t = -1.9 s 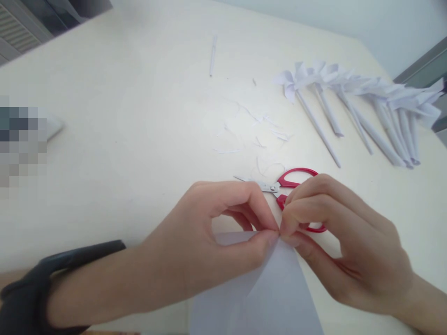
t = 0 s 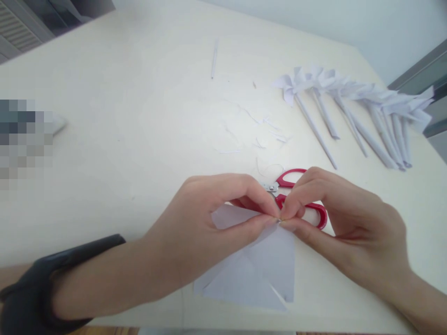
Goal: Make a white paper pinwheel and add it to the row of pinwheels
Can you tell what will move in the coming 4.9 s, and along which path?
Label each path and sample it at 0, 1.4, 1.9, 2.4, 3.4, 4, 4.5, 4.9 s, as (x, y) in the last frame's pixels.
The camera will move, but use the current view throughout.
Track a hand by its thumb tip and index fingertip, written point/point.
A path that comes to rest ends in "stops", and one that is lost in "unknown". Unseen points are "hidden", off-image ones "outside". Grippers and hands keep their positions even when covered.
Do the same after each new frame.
white paper square with diagonal slits: (251, 265) (248, 264) (246, 262) (242, 255) (245, 244) (249, 248) (250, 249) (252, 253)
red-handled scissors: (278, 191) (279, 189) (282, 189) (310, 203) (288, 201) (290, 202) (294, 203) (304, 195)
left hand: (267, 214)/(278, 224) (263, 206)/(272, 213) (270, 203)/(275, 208) (262, 200)/(266, 202) (265, 191)/(261, 192) (263, 198)/(263, 193) (262, 194)/(266, 192) (261, 195)/(266, 194)
right hand: (285, 226)/(289, 225) (293, 203)/(290, 189) (290, 205)/(287, 191) (281, 230)/(293, 191) (277, 217)/(292, 193) (284, 215)/(300, 196) (299, 219)/(308, 201) (302, 216)/(310, 190)

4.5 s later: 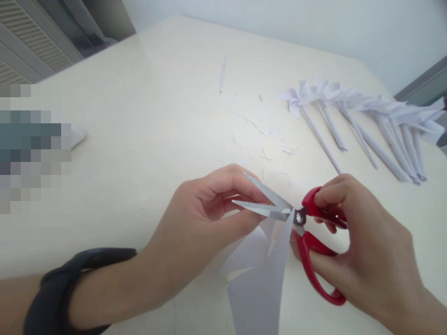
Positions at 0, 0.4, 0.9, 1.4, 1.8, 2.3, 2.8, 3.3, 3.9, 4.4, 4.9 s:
white paper square with diagonal slits: (258, 270) (260, 274) (255, 272) (257, 276) (260, 274) (256, 277) (260, 273) (258, 286) (255, 283) (259, 284) (263, 285)
red-handled scissors: (302, 220) (313, 213) (301, 219) (302, 222) (316, 206) (302, 222) (305, 217) (296, 190) (289, 199) (284, 197) (284, 197)
left hand: (270, 211)/(275, 210) (269, 212)/(275, 213) (273, 216)/(272, 213) (272, 215)/(269, 216) (273, 212)/(271, 217) (273, 212)/(273, 218) (274, 212)/(273, 217) (271, 211)/(267, 220) (267, 230)/(281, 230) (272, 228)/(279, 219) (271, 228)/(276, 213)
right hand: (307, 235)/(317, 218) (310, 233)/(319, 207) (309, 238)/(312, 211) (304, 236)/(314, 218) (302, 219)/(320, 208) (300, 239)/(311, 219) (309, 237)/(310, 209) (301, 203)/(303, 188) (300, 211)/(297, 195) (280, 238)/(273, 231) (284, 231)/(281, 229)

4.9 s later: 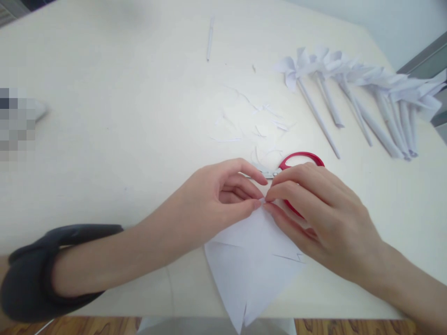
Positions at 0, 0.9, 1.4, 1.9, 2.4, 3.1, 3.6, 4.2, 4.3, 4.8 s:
white paper square with diagonal slits: (254, 253) (254, 251) (256, 243) (254, 234) (246, 212) (256, 254) (264, 242) (257, 252) (253, 251) (246, 253)
left hand: (262, 202)/(268, 188) (267, 204)/(269, 194) (265, 217)/(269, 193) (263, 201)/(266, 183) (257, 182)/(262, 165) (273, 214)/(277, 228) (271, 207)/(271, 202) (266, 203)/(265, 207) (266, 205)/(265, 209) (265, 203)/(270, 209)
right hand: (276, 204)/(273, 203) (272, 206)/(269, 202) (277, 194)/(278, 201) (287, 182)/(282, 185) (286, 185)/(284, 167) (280, 213)/(276, 187) (280, 211)/(274, 191) (277, 202)/(278, 203) (277, 204)/(277, 206) (276, 207)/(277, 208)

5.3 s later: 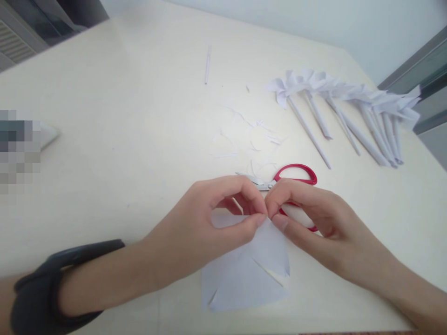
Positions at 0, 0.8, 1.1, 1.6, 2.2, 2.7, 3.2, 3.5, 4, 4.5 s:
white paper square with diagonal slits: (246, 262) (252, 274) (253, 280) (264, 265) (267, 260) (267, 266) (262, 266) stops
left hand: (261, 216)/(268, 223) (274, 229)/(269, 237) (274, 233)/(269, 242) (257, 229)/(265, 234) (262, 221)/(265, 231) (258, 229)/(267, 236) (255, 228)/(263, 233) (258, 223)/(267, 229) (265, 229)/(272, 236) (260, 228)/(270, 233)
right hand: (276, 219)/(271, 223) (278, 238)/(280, 234) (279, 239)/(282, 233) (270, 229)/(275, 231) (274, 222)/(275, 227) (276, 231)/(276, 232) (274, 239)/(273, 230) (271, 240)/(274, 233) (282, 232)/(281, 233) (282, 239)/(280, 234)

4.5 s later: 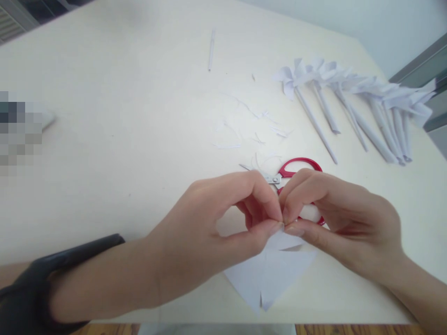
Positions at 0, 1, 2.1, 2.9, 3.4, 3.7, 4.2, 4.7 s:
white paper square with diagonal slits: (268, 258) (267, 261) (268, 250) (262, 249) (262, 251) (262, 254) (267, 257) (258, 265)
left hand: (266, 221)/(278, 226) (271, 223)/(282, 231) (266, 214)/(278, 220) (268, 215)/(282, 223) (274, 218)/(263, 210) (272, 218)/(257, 213) (276, 218)/(268, 202) (274, 220)/(267, 209)
right hand: (288, 232)/(288, 227) (290, 234)/(287, 227) (284, 223)/(282, 217) (283, 227)/(283, 217) (284, 229)/(283, 220) (286, 231)/(285, 221) (287, 226)/(285, 217) (287, 225)/(284, 220)

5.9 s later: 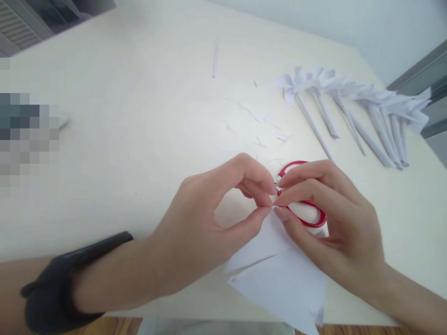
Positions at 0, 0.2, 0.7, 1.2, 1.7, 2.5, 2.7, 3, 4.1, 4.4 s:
white paper square with diagonal slits: (281, 259) (273, 252) (275, 257) (283, 257) (283, 256) (279, 256) (284, 264) (286, 261) (275, 303) (294, 307)
left hand: (259, 209)/(277, 199) (256, 210)/(274, 203) (269, 214)/(275, 186) (282, 212)/(277, 188) (278, 225)/(283, 208) (279, 229)/(278, 231) (279, 227)/(278, 233) (282, 225)/(283, 236) (290, 265)/(287, 278) (289, 272)/(286, 287)
right hand: (284, 212)/(279, 210) (282, 215)/(279, 217) (292, 221)/(283, 227) (292, 216)/(284, 224) (291, 223)/(286, 239) (286, 226)/(283, 234) (288, 228)/(282, 236) (287, 225)/(281, 229) (281, 266)/(265, 251) (286, 268)/(281, 272)

